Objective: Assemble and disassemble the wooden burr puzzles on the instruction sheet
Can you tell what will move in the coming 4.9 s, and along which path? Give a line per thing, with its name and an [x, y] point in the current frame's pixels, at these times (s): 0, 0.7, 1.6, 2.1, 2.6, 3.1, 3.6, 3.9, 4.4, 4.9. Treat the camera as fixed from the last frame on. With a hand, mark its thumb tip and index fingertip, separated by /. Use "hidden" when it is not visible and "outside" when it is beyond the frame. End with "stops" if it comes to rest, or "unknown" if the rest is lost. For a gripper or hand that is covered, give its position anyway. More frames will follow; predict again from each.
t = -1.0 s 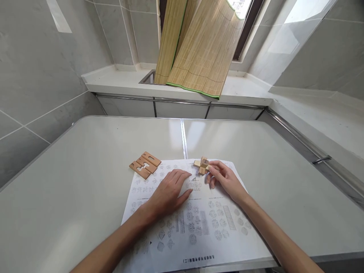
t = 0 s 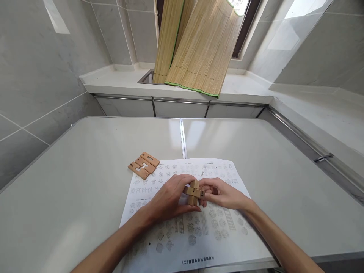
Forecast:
pale notched wooden puzzle block: [196, 193] [193, 184] [196, 188] [197, 187] [194, 182] [193, 182] [195, 184] [200, 190] [204, 173] [199, 177]
pale notched wooden puzzle bar: [190, 190] [185, 184] [188, 188] [188, 188] [185, 184] [185, 184] [186, 185] [187, 184] [184, 173] [187, 176]
pale wooden puzzle block with deep notch: [192, 200] [191, 194] [193, 195] [194, 194] [190, 190] [191, 193] [192, 192] [190, 187] [184, 177] [187, 181]
left hand: [199, 212]/[197, 183] [199, 204]/[189, 182] [201, 201]/[196, 188] [201, 199]/[195, 187] [198, 195]/[191, 183] [200, 200]/[191, 182] [199, 195]/[194, 183] [195, 188]/[191, 181] [191, 180]/[185, 168] [195, 189]/[188, 171]
right hand: [199, 195]/[194, 196] [196, 188]/[195, 184] [197, 205]/[188, 185] [199, 203]/[188, 183] [199, 189]/[199, 185] [197, 186]/[199, 188] [194, 201]/[189, 175] [198, 198]/[193, 178] [199, 182]/[201, 164] [195, 187]/[196, 169]

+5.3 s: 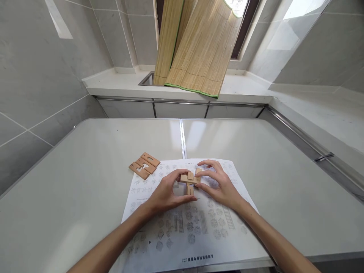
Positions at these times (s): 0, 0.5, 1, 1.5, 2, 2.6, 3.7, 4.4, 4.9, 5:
pale notched wooden puzzle block: [198, 174] [198, 174] [198, 174] [198, 174] [197, 179] [193, 181] [190, 185] [188, 186] stops
pale notched wooden puzzle bar: [190, 179] [191, 179] [210, 163] [206, 180] [204, 182] [200, 186] [197, 187] [195, 187] stops
pale wooden puzzle block with deep notch: [191, 187] [189, 186] [185, 179] [185, 180] [188, 182] [189, 184] [185, 187] [183, 189] stops
left hand: [198, 199]/[190, 173] [198, 196]/[189, 175] [192, 188]/[185, 171] [192, 191]/[187, 171] [193, 194]/[189, 172] [196, 199]/[191, 175] stops
right hand: [198, 183]/[196, 178] [200, 181]/[196, 178] [220, 159]/[213, 164] [210, 166]/[207, 176] [205, 169]/[200, 172] [201, 175]/[192, 174] [199, 178]/[192, 177] [198, 181]/[191, 176] stops

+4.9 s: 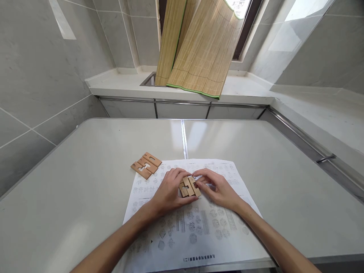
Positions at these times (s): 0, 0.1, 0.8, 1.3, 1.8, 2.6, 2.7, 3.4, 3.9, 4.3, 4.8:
pale notched wooden puzzle block: [189, 187] [189, 187] [188, 187] [187, 188] [185, 187] [131, 179] stops
pale notched wooden puzzle bar: [195, 187] [195, 187] [194, 187] [193, 188] [190, 187] [136, 175] stops
pale wooden puzzle block with deep notch: [183, 190] [183, 190] [182, 191] [182, 191] [179, 190] [125, 184] stops
left hand: [198, 199]/[192, 178] [197, 198]/[192, 178] [192, 198]/[194, 179] [196, 200]/[193, 179] [193, 198]/[193, 175] [143, 183]/[131, 170] [144, 181]/[130, 168] [127, 152]/[125, 153] [128, 154]/[126, 155] stops
right hand: [198, 182]/[193, 178] [198, 182]/[193, 178] [200, 178]/[196, 179] [197, 185]/[195, 185] [199, 177]/[197, 182] [201, 177]/[199, 183] [200, 177]/[199, 183] [199, 176]/[199, 183] [197, 178]/[196, 183] stops

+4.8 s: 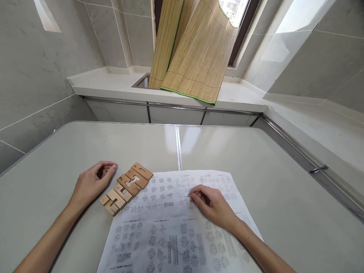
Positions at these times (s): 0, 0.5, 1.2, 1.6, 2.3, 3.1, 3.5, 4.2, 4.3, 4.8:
flat brown notched puzzle plank: [129, 185] [129, 185] [129, 185] [129, 185] [129, 185] [129, 185] [127, 195] [139, 192] [148, 195] [174, 205]
flat brown C-shaped puzzle plank: [136, 178] [136, 178] [136, 178] [136, 178] [136, 178] [136, 178] [136, 181] [144, 184] [153, 188] [182, 201]
flat brown puzzle plank with slot: [142, 171] [142, 171] [142, 171] [142, 171] [142, 171] [142, 171] [142, 171] [150, 175] [158, 179] [188, 190]
left hand: [116, 168]/[115, 169] [116, 168]/[115, 169] [117, 168]/[115, 169] [116, 169]/[115, 170] [116, 169]/[115, 170] [116, 169]/[114, 170] [139, 190]/[136, 174] [153, 192]/[152, 179] [159, 196]/[159, 182] [183, 214]/[190, 193]

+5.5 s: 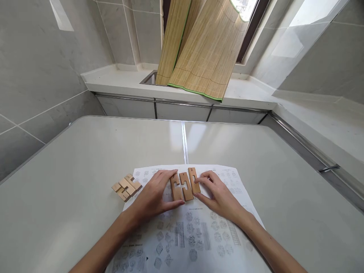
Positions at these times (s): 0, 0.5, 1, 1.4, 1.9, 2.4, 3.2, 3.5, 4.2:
flat brown notched puzzle plank: [176, 188] [168, 178] [170, 180] [179, 184] [193, 194] [194, 198] [193, 198] [197, 195] [198, 195]
flat brown puzzle plank with slot: [194, 181] [196, 182] [199, 182] [210, 176] [205, 185] [203, 189] [201, 193] [195, 198] [199, 194]
left hand: [183, 202]/[181, 171] [158, 164]/[179, 171] [178, 180]/[179, 188] [181, 182]/[183, 197] [192, 196]/[193, 207] [194, 199]/[190, 209] [192, 197]/[189, 208] [194, 195]/[193, 208] [192, 196]/[190, 207]
right hand: [197, 192]/[194, 184] [197, 194]/[194, 178] [198, 192]/[199, 171] [217, 184]/[206, 170] [219, 199]/[198, 176] [215, 209]/[198, 178] [209, 216]/[195, 180] [203, 223]/[191, 185] [206, 216]/[193, 183]

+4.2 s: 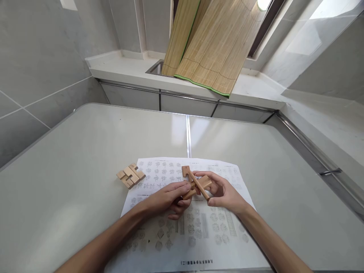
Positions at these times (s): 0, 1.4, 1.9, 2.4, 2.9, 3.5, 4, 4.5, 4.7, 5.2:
flat brown notched puzzle plank: [198, 187] [183, 166] [183, 165] [182, 164] [183, 166] [187, 172] [193, 181] stops
flat brown C-shaped puzzle plank: [187, 173] [203, 177] [203, 175] [217, 172] [220, 169] [210, 174] [205, 175] [206, 179] [207, 180] [201, 175]
flat brown puzzle plank with slot: [199, 187] [183, 164] [182, 162] [183, 161] [183, 162] [187, 168] [189, 175] [190, 176] [191, 176] [190, 173]
left hand: [194, 187]/[191, 197] [181, 167]/[186, 173] [183, 166]/[187, 170] [183, 166]/[187, 171] [184, 167]/[187, 171] [188, 173]/[189, 180] [197, 184]/[199, 196] [198, 187]/[199, 199] [198, 186]/[197, 198] [196, 185]/[194, 196]
right hand: [206, 206]/[195, 176] [205, 183]/[199, 174] [206, 176]/[203, 178] [215, 167]/[214, 170] [221, 166]/[221, 171] [217, 173]/[212, 176] [211, 175]/[201, 175] [209, 177]/[203, 178] [210, 180]/[202, 178] [209, 175]/[204, 180]

